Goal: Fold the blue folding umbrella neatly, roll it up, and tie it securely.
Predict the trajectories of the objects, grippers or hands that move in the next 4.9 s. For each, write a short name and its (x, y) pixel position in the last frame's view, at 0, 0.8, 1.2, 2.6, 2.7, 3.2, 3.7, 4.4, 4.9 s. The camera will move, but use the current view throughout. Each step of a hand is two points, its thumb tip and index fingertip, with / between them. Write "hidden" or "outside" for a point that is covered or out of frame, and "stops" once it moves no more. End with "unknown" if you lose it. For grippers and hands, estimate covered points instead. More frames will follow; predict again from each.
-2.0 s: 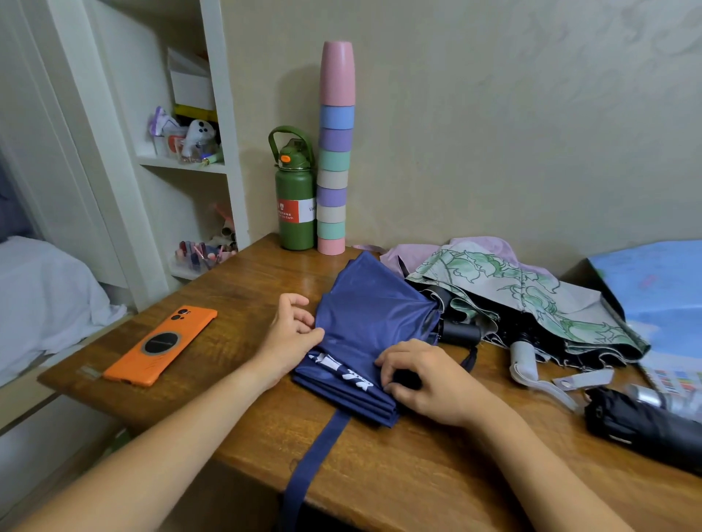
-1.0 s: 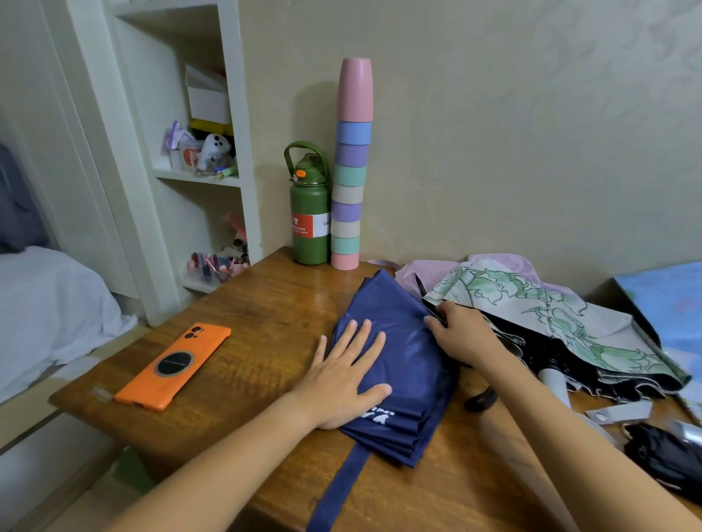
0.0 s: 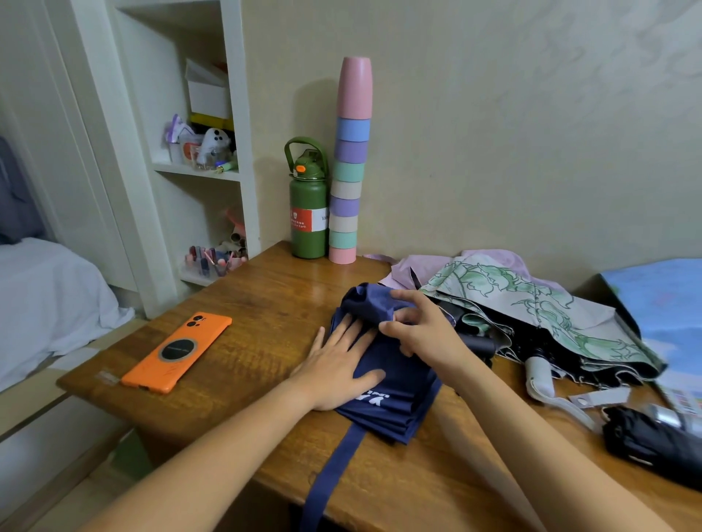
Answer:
left hand: (382, 369)/(377, 322) (358, 350)/(353, 344) (363, 354)/(360, 337) (343, 322)/(339, 329) (345, 324)/(340, 332) (345, 321)/(341, 333) (334, 320)/(338, 329) (329, 333)/(324, 323) (322, 323)/(325, 342)
right hand: (383, 325)/(390, 299) (388, 372)/(384, 369) (388, 371)/(384, 368) (394, 348)/(413, 346) (396, 352)/(412, 351) (399, 344)/(427, 356) (427, 331)/(440, 322) (403, 374)/(418, 372) (413, 368)/(420, 371)

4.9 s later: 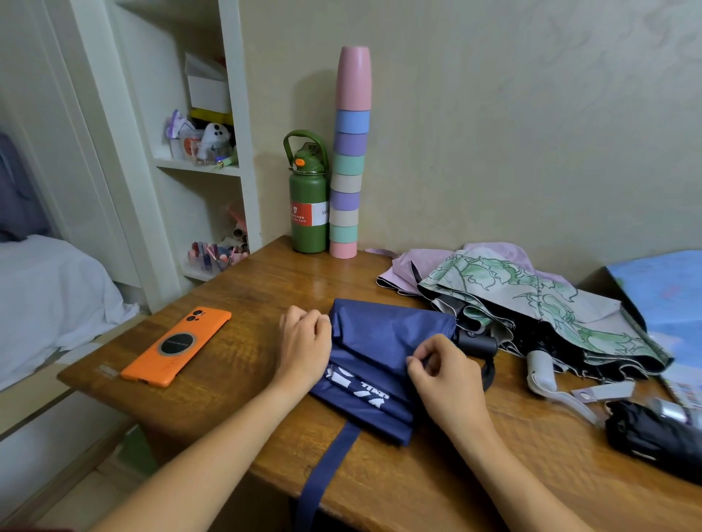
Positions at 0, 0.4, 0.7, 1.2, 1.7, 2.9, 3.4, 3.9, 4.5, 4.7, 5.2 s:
left hand: (320, 317)/(324, 336) (341, 318)/(337, 336) (323, 315)/(329, 322) (332, 309)/(330, 338) (322, 312)/(324, 314) (352, 319)/(352, 348) (386, 326)/(388, 303) (390, 339)/(381, 294) (387, 355)/(382, 313) (389, 357)/(376, 323) (385, 361)/(368, 333)
right hand: (412, 362)/(418, 365) (422, 344)/(427, 348) (428, 339)/(432, 344) (429, 343)/(431, 343) (416, 372)/(413, 368) (391, 362)/(392, 357) (408, 368)/(391, 366) (397, 316)/(407, 330) (388, 343)/(395, 320) (388, 345)/(403, 327) (396, 359)/(401, 335)

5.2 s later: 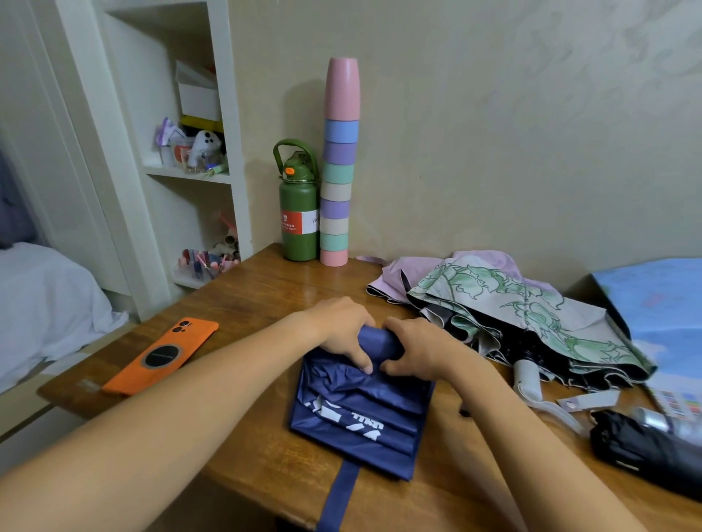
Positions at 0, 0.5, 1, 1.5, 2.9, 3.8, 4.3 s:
navy blue folding umbrella: (375, 367) (386, 357) (378, 361) (378, 354) (367, 343) (366, 342) (371, 331)
left hand: (372, 372)/(356, 344) (379, 363)/(366, 335) (368, 371)/(360, 361) (368, 367)/(351, 332) (354, 350)/(350, 330) (357, 349)/(344, 314) (348, 339)/(340, 322)
right hand: (383, 370)/(389, 345) (391, 356)/(390, 332) (380, 370)/(387, 333) (391, 363)/(395, 345) (375, 354)/(378, 313) (379, 357)/(384, 336) (386, 330)/(395, 307)

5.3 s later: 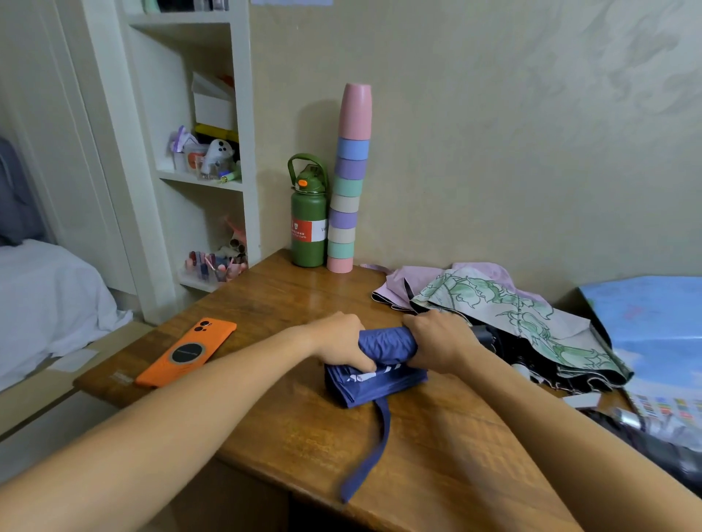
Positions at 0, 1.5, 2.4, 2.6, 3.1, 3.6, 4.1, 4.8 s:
navy blue folding umbrella: (386, 351) (395, 340) (388, 324) stops
left hand: (375, 372)/(351, 353) (370, 363)/(363, 347) (363, 363)/(352, 362) (371, 362)/(361, 367) (374, 352)/(364, 359) (377, 358)/(366, 365) (375, 352)/(365, 361) (383, 363)/(378, 368)
right hand: (406, 353)/(411, 334) (403, 347)/(410, 328) (428, 341)/(428, 324) (392, 346)/(381, 350) (390, 344)/(389, 361) (396, 343)/(391, 354) (387, 336)/(386, 349) (381, 334)/(406, 359)

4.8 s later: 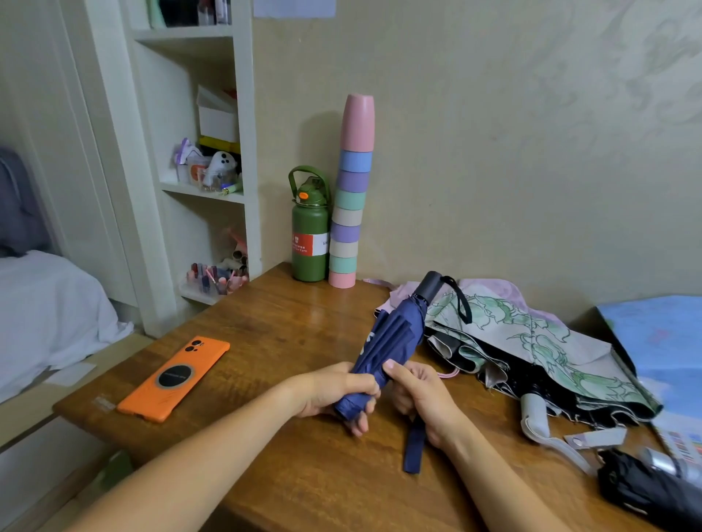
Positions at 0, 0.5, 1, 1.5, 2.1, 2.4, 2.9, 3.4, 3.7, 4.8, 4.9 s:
navy blue folding umbrella: (391, 343) (397, 336) (369, 332) (402, 364) (419, 352) (411, 352) (424, 354) (377, 344) (388, 348) (402, 355) (402, 354)
left hand: (383, 392)/(378, 397) (382, 367)/(369, 364) (366, 369)/(362, 370) (386, 402)/(385, 402) (401, 392)/(383, 374) (408, 391)/(396, 394) (412, 395)/(384, 373) (378, 375)/(375, 376) (379, 382)/(375, 392) (379, 349)/(379, 376) (379, 351)/(375, 379)
right hand: (381, 360)/(409, 388) (384, 356)/(397, 384) (402, 365)/(398, 381) (400, 382)/(414, 388) (417, 381)/(437, 389) (407, 372)/(427, 388) (412, 363)/(434, 384) (394, 364)/(393, 372) (386, 372)/(386, 377) (391, 363)/(394, 375) (389, 362)/(398, 379)

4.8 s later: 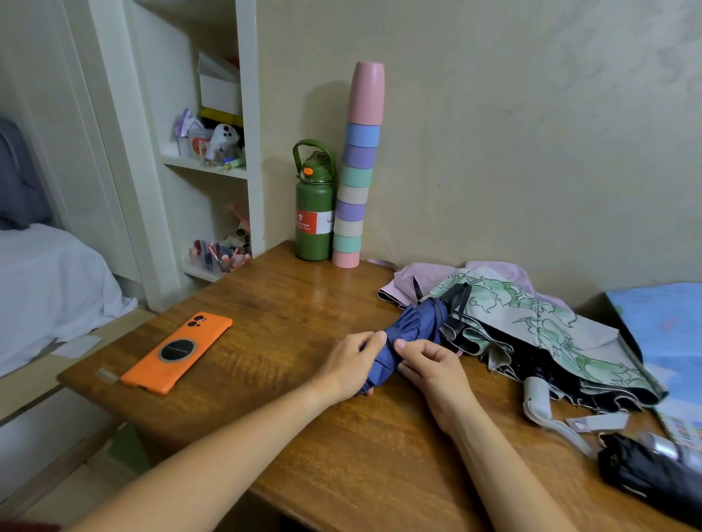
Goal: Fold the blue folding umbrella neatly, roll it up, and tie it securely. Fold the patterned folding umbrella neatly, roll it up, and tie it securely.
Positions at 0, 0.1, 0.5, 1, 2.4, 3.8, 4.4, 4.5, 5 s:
navy blue folding umbrella: (406, 336) (406, 335) (409, 336) (417, 339) outside outside stops
green and white patterned folding umbrella: (537, 328) (537, 328) (537, 328) (537, 328) (537, 328) (531, 325) (498, 273) (467, 269) (395, 308)
left hand: (383, 329)/(382, 356) (382, 331)/(377, 359) (401, 340)/(392, 350) (392, 349)/(391, 362) (664, 457)/(657, 408) (465, 378)/(478, 372) (431, 248)/(446, 255) (405, 239)/(429, 265) (323, 218)/(369, 247)
right hand: (394, 343)/(397, 355) (393, 342)/(401, 359) (399, 340)/(409, 363) (391, 330)/(394, 339) outside (508, 371)/(551, 355) (509, 330)/(522, 301) (491, 324)/(502, 300) (482, 336)/(473, 279)

